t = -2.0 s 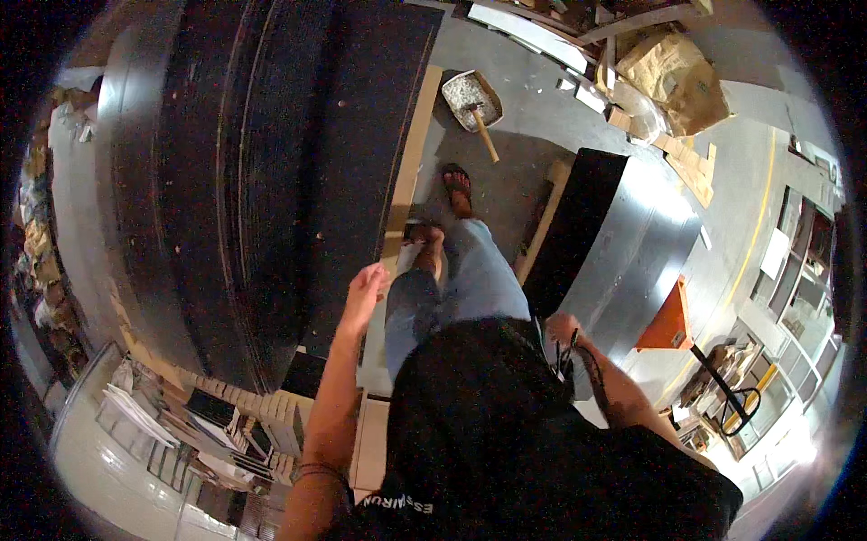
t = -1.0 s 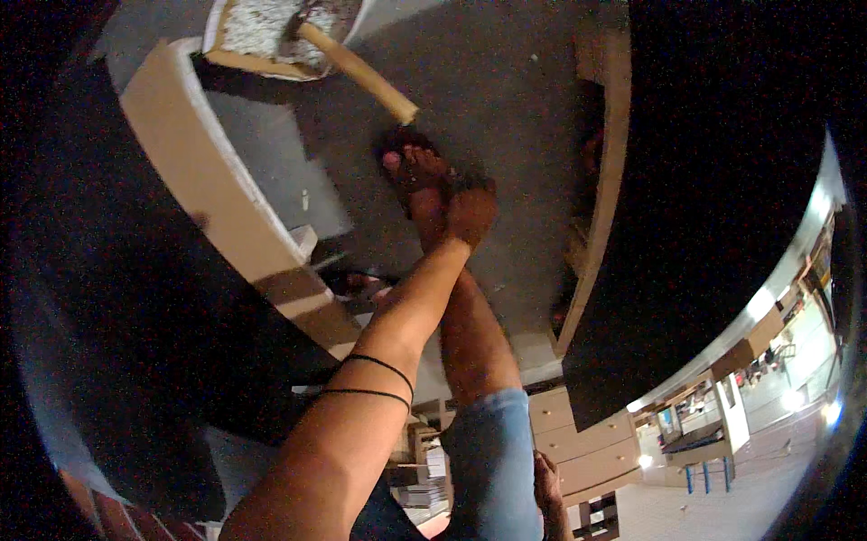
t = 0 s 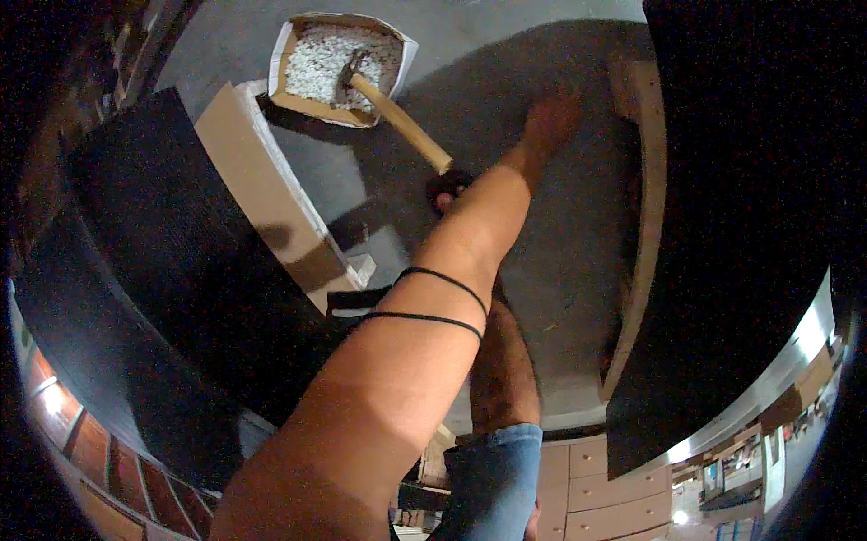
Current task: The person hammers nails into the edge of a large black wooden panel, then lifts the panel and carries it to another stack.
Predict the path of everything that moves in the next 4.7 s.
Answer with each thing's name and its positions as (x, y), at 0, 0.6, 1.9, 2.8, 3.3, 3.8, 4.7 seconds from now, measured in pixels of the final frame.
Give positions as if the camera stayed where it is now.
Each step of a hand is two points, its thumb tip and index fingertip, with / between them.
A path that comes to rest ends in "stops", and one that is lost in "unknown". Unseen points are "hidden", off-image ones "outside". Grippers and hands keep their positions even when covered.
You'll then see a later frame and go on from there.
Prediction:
large black wooden panel: (215, 384) (215, 384) (215, 384) (215, 384) (215, 384) (255, 402) (164, 465)
left hand: (574, 108)/(575, 97) (371, 316)/(378, 312) unknown
right hand: (534, 488)/(518, 488) (534, 482)/(531, 479) (593, 449)/(600, 423) unknown

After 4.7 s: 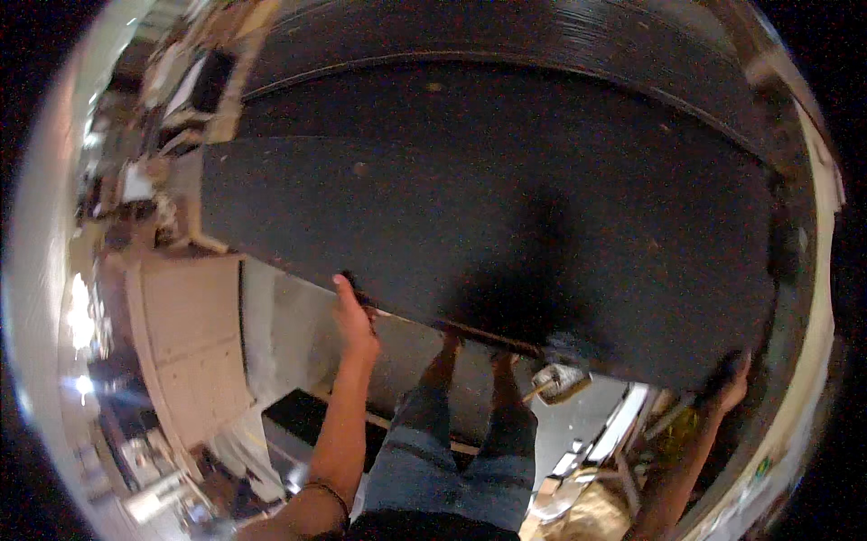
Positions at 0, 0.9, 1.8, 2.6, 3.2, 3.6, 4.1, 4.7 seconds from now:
large black wooden panel: (494, 237) (561, 141) (502, 157) (476, 164) (505, 183) (500, 177) (514, 178) (531, 164)
large black wooden panel: hidden (531, 222) (486, 251) (476, 263) (487, 284) (480, 271) (488, 273) (508, 258)
large black wooden panel: hidden (528, 240) (481, 266) (475, 279) (478, 299) (477, 284) (492, 289) (492, 289)
left hand: (337, 276)/(360, 289) (359, 186)/(353, 227) (321, 196)/(337, 233) (345, 214)/(354, 251) (324, 205)/(340, 236) (354, 218)/(374, 246) (387, 254)/(372, 254) (370, 189)/(353, 179)
right hand: (745, 362)/(745, 349) (751, 241)/(763, 254) (739, 281)/(750, 290) (749, 291)/(752, 291) (735, 317)/(724, 314) (752, 309)/(743, 302) (742, 286)/(756, 283) (731, 262)/(750, 256)

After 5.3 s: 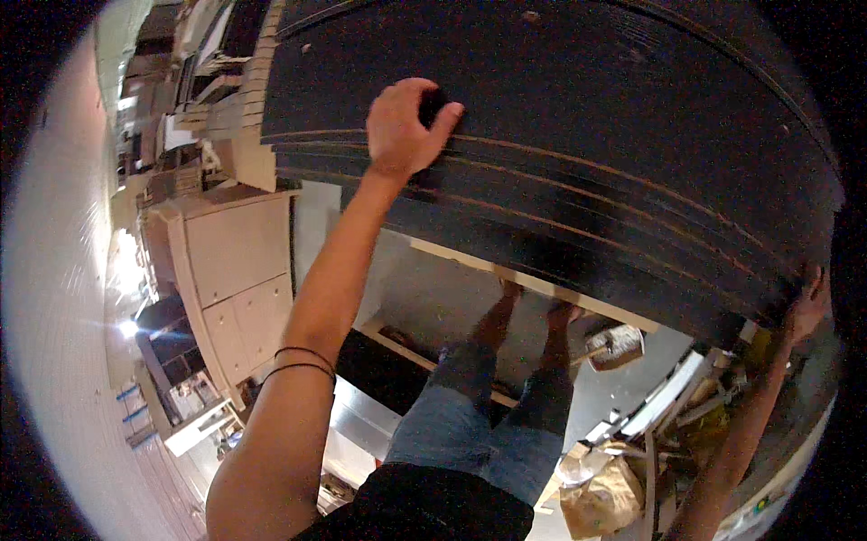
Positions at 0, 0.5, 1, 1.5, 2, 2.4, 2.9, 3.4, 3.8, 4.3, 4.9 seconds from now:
claw hammer with wooden handle: (592, 353) (592, 353) (592, 353) (592, 353) (592, 353) (578, 345) (600, 372) (617, 354) (613, 314) (619, 336) (637, 372)
cardboard box of white plugs: (615, 348) (615, 348) (615, 348) (615, 348) (615, 348) (609, 339) (631, 368) (660, 334) (653, 305) stops
large black wooden panel: (569, 78) (666, 110) stops
large black wooden panel: (542, 165) (590, 174) stops
left hand: (459, 105)/(433, 86) (354, 118)/(342, 115) (359, 151)/(343, 142) (382, 228)/(384, 226) (540, 343)/(534, 342) (543, 349)/(539, 347) (544, 359)/(537, 356) (539, 340)/(539, 340) (534, 298)/(536, 300) (645, 276)/(648, 263) (642, 277)/(648, 266)
right hand: (813, 273)/(825, 266) (796, 272)/(816, 274) (787, 272)/(809, 285) (701, 356)/(709, 361) (585, 349)/(595, 356) (575, 359)/(573, 361) (591, 399)/(591, 395) (632, 382)/(636, 377) (630, 335)/(645, 343) (591, 367)/(597, 366) (614, 412)/(622, 403)

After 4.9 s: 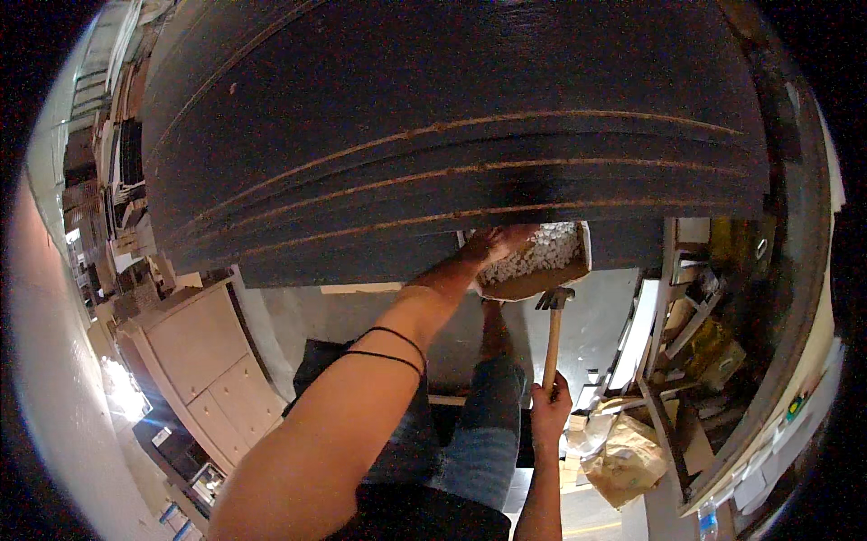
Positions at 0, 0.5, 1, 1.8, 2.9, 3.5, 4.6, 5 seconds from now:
claw hammer with wooden handle: (553, 334) (549, 333) (561, 340) (600, 213) (518, 175) (533, 164) (582, 162) (572, 146)
small white plastic plug: hidden hidden hidden (412, 136) hidden (452, 119) stops
small white plastic plug: hidden hidden hidden hidden hidden (336, 210) (377, 151) (395, 129)
left hand: (524, 229)/(533, 214) (519, 216)/(524, 219) (503, 254)/(510, 253) (406, 148)/(429, 143) (328, 173)/(360, 163) (340, 197)/(368, 199) (458, 111)/(461, 114) (435, 103)/(446, 99)
right hand: (538, 387)/(550, 373) (532, 386)/(547, 371) (539, 399)/(553, 384) (574, 338)/(583, 319) (540, 268)/(559, 280) (550, 266)/(571, 287) (572, 217)/(582, 221) (568, 201)/(585, 197)

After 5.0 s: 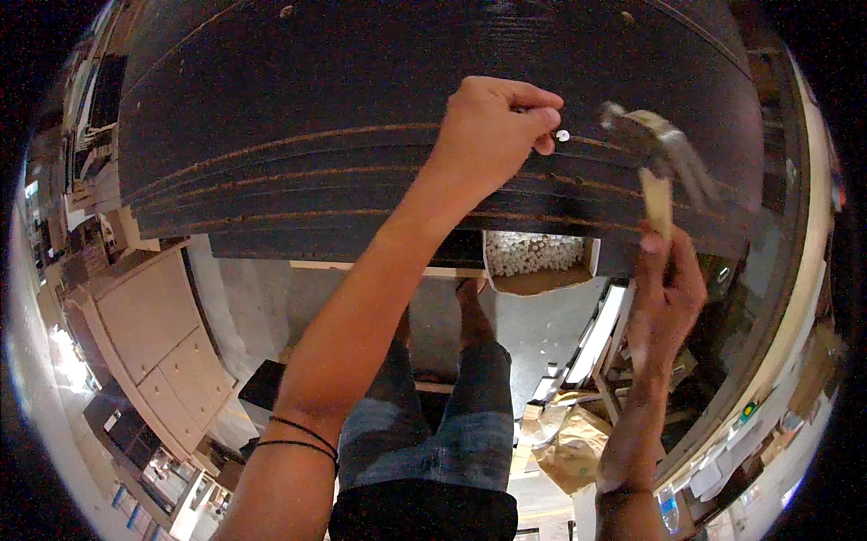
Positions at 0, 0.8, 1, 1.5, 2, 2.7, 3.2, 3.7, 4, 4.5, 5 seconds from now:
claw hammer with wooden handle: (657, 192) (631, 189) (605, 172) (580, 169) (638, 182) (630, 236) (715, 292) (608, 215) (606, 218) (651, 240) (643, 254)
small white plastic plug: hidden hidden hidden hidden (521, 225) (557, 199) (581, 181) stops
left hand: (551, 114)/(552, 111) (516, 180)/(525, 151) (495, 213)/(504, 203) (481, 234)/(494, 241) (521, 225)/(527, 213) (555, 171)/(551, 169) (490, 195)/(494, 191) (498, 243)/(505, 251) (506, 245)/(516, 240) (564, 193)/(565, 188) (580, 173)/(574, 168)
right hand: (652, 234)/(651, 230) (614, 224)/(620, 237) (605, 219)/(609, 233) (592, 214)/(603, 230) (629, 225)/(636, 239) (621, 273)/(623, 287) (646, 303)/(634, 295) (607, 258)/(611, 269) (605, 261)/(611, 268) (635, 271)/(635, 288) (631, 287)/(629, 300)

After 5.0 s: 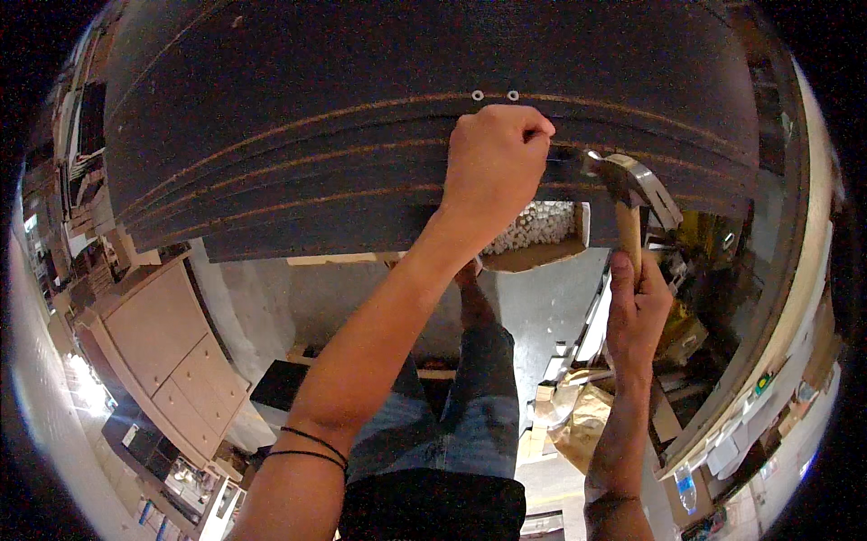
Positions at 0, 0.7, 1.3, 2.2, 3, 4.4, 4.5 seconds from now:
claw hammer with wooden handle: (629, 216) (606, 186) (626, 210) (597, 246) (567, 230) (613, 255) (611, 252)
small white plastic plug: (525, 152) (512, 140) stops
small white plastic plug: hidden hidden (501, 206) hidden (509, 184) stops
left hand: (545, 134)/(540, 130) (462, 233)/(475, 234) (493, 199)/(506, 211) (505, 182)/(508, 178) (426, 240)/(442, 236) (540, 182)/(538, 173) (532, 183)/(532, 174)
right hand: (618, 252)/(619, 268) (609, 226)/(616, 231) (609, 251)/(613, 268) (588, 278)/(590, 298) (578, 282)/(576, 286) (599, 286)/(599, 303) (600, 282)/(601, 304)

